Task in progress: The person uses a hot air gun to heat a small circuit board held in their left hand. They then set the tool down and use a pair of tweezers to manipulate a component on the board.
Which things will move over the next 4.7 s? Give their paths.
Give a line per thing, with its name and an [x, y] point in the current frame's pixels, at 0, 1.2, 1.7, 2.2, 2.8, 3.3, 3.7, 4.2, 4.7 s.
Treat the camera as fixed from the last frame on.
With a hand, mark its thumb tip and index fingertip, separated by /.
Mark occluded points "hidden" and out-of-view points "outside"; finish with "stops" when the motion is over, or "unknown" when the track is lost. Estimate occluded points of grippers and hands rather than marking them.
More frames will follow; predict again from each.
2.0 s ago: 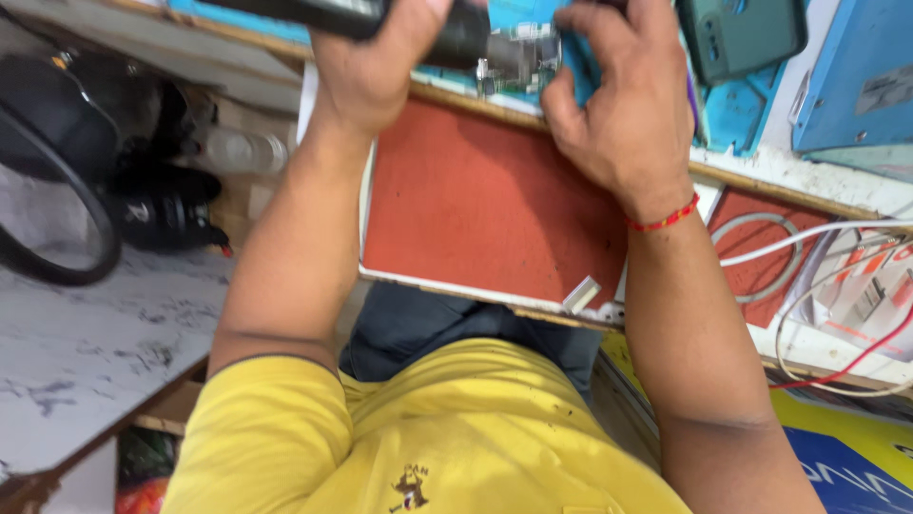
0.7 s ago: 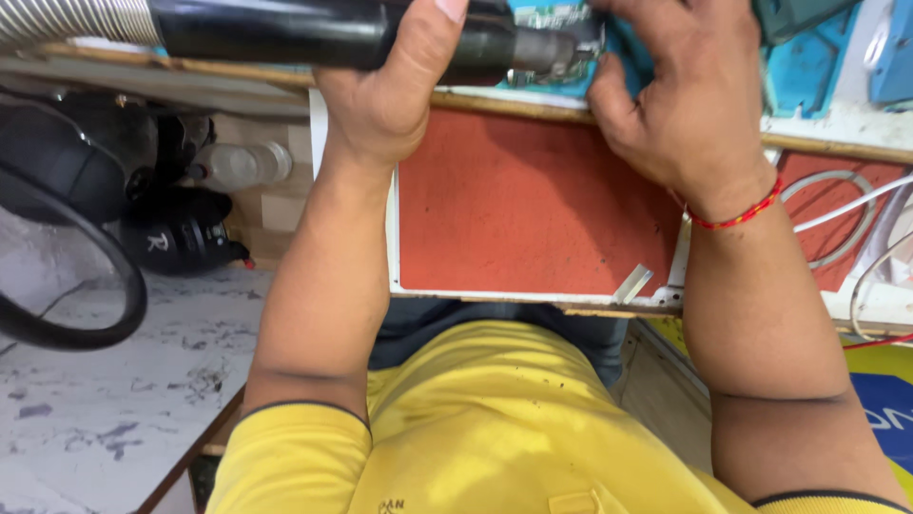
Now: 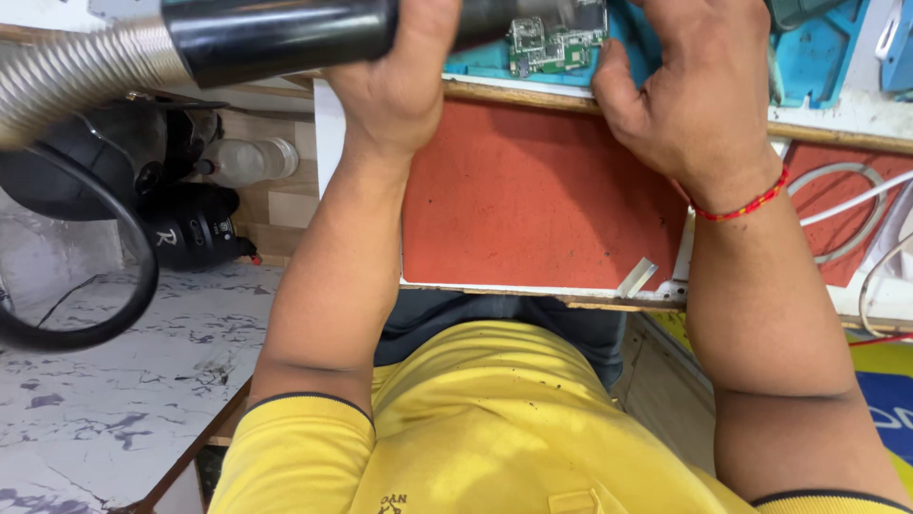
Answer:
black hot air gun with hose: [321, 29] [333, 23] [347, 34] [352, 31] [322, 21] [329, 23] [337, 29] stops
right hand: [627, 62]/[619, 10] [614, 52]/outside stops

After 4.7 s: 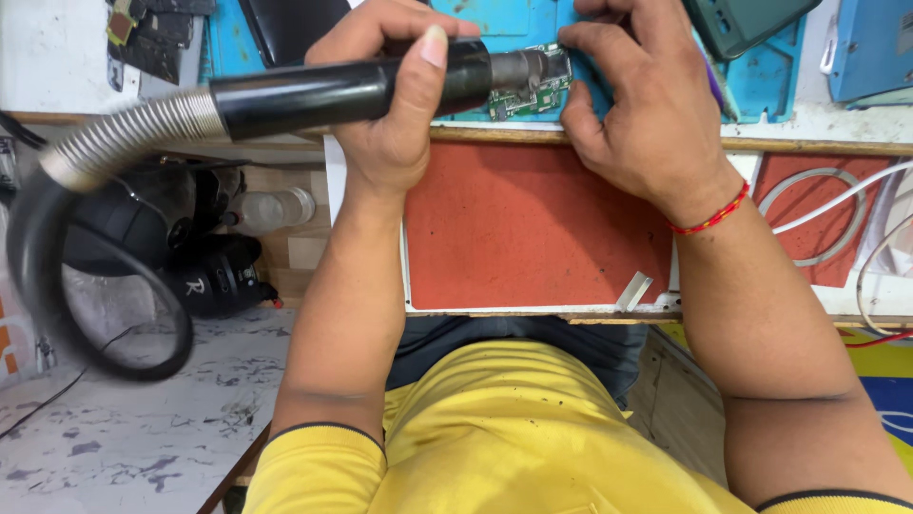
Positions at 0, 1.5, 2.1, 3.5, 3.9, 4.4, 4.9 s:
black hot air gun with hose: [337, 93] [327, 84] [336, 85] [351, 74] stops
left hand: [422, 29]/[437, 32] [405, 21]/[420, 33] [411, 13]/[428, 22] [456, 33]/[466, 41] [454, 31]/[464, 40] [428, 2]/[438, 17] [445, 20]/[456, 31]

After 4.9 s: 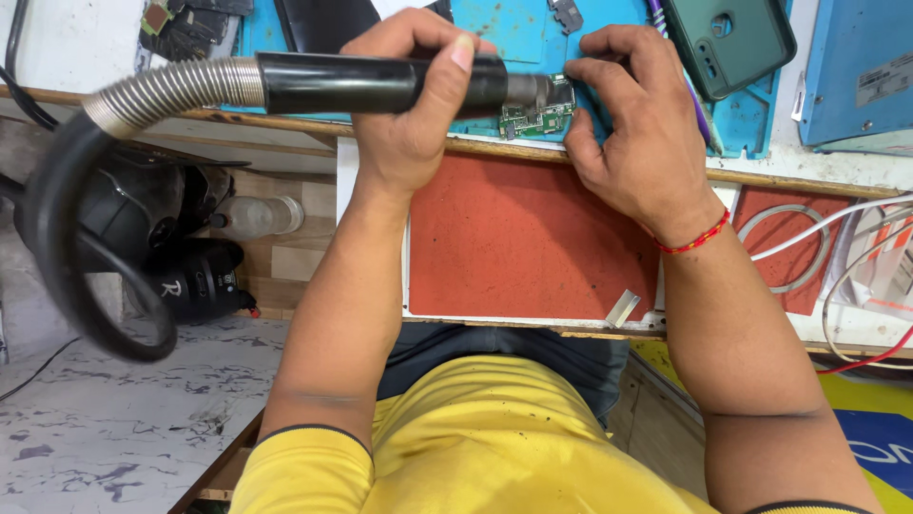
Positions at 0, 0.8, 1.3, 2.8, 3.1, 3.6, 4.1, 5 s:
black hot air gun with hose: [371, 84] [376, 92] [373, 99] [341, 90] [368, 94] [350, 98] [351, 90] [358, 99]
left hand: [468, 48]/[475, 60] [473, 60]/[479, 66] [471, 69]/[476, 74] [444, 50]/[455, 64] [471, 78]/[477, 84] [443, 47]/[453, 60] [450, 54]/[458, 59] [449, 52]/[460, 57]

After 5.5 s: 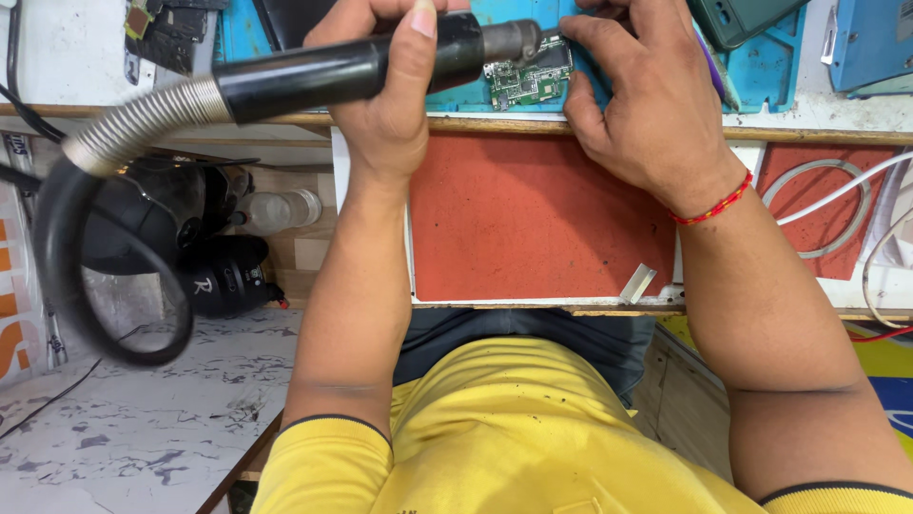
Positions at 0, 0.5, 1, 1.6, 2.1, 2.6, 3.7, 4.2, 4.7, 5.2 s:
left hand: [427, 23]/[442, 27] [446, 25]/[461, 36] [428, 20]/[446, 32] [439, 22]/[452, 33] [426, 13]/[440, 27] [430, 17]/[444, 33] [446, 27]/[458, 38] [447, 39]/[461, 41] [433, 20]/[440, 34] [435, 14]/[444, 25]

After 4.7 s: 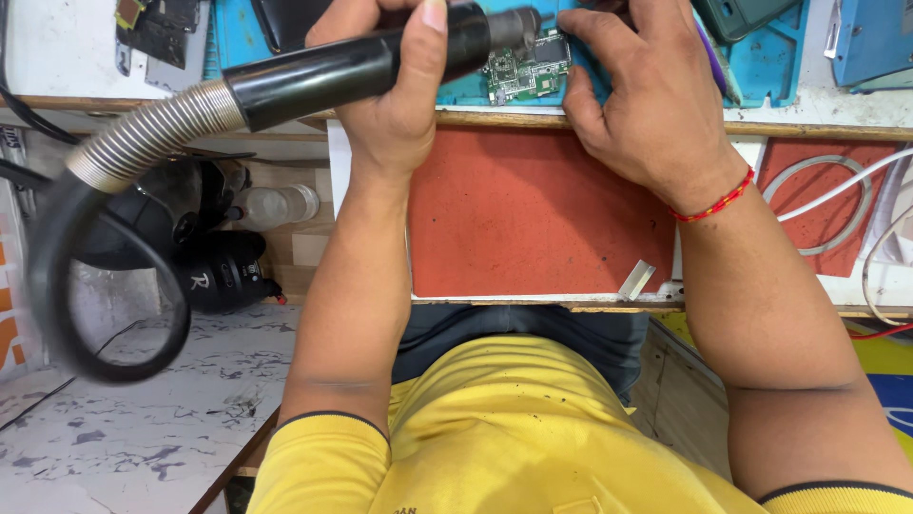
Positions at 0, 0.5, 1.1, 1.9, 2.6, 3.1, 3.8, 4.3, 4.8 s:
black hot air gun with hose: [342, 71] [340, 63] [341, 69] [342, 64] [325, 66] [335, 66] [334, 68] [336, 58] [343, 63]
left hand: [433, 11]/[440, 26] [435, 5]/[444, 17] [442, 15]/[449, 21] [444, 11]/[456, 21] [420, 7]/[434, 17] [430, 9]/[443, 17] [435, 10]/[446, 24] [445, 18]/[459, 30] [437, 5]/[447, 16]

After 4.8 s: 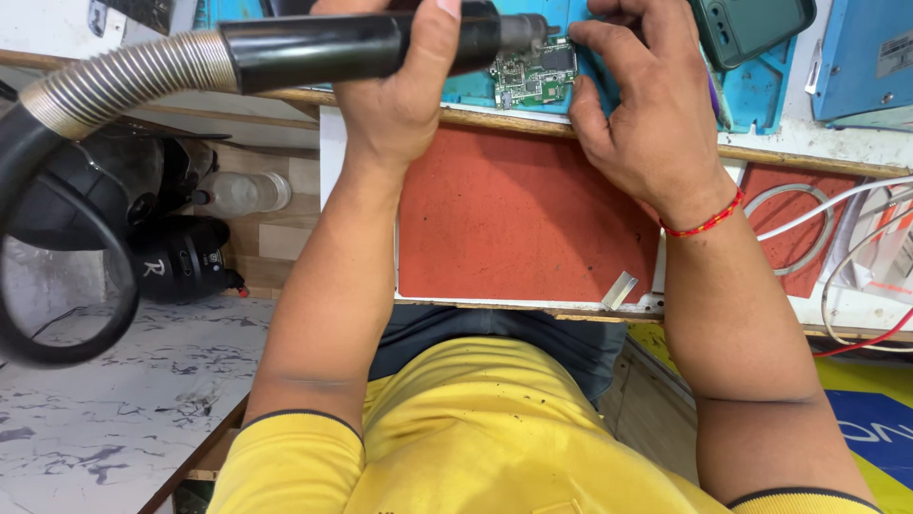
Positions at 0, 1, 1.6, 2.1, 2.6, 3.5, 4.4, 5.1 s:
black hot air gun with hose: [345, 47] [357, 49] [370, 51] [345, 46] [337, 37] [352, 41] [356, 44] [351, 48]
left hand: outside/[456, 12] [457, 6]/[470, 16] [472, 9]/[478, 23] [453, 3]/[462, 5] outside/[448, 1] [456, 6]/[473, 8] [462, 1]/[467, 4] [456, 1]/[460, 5]

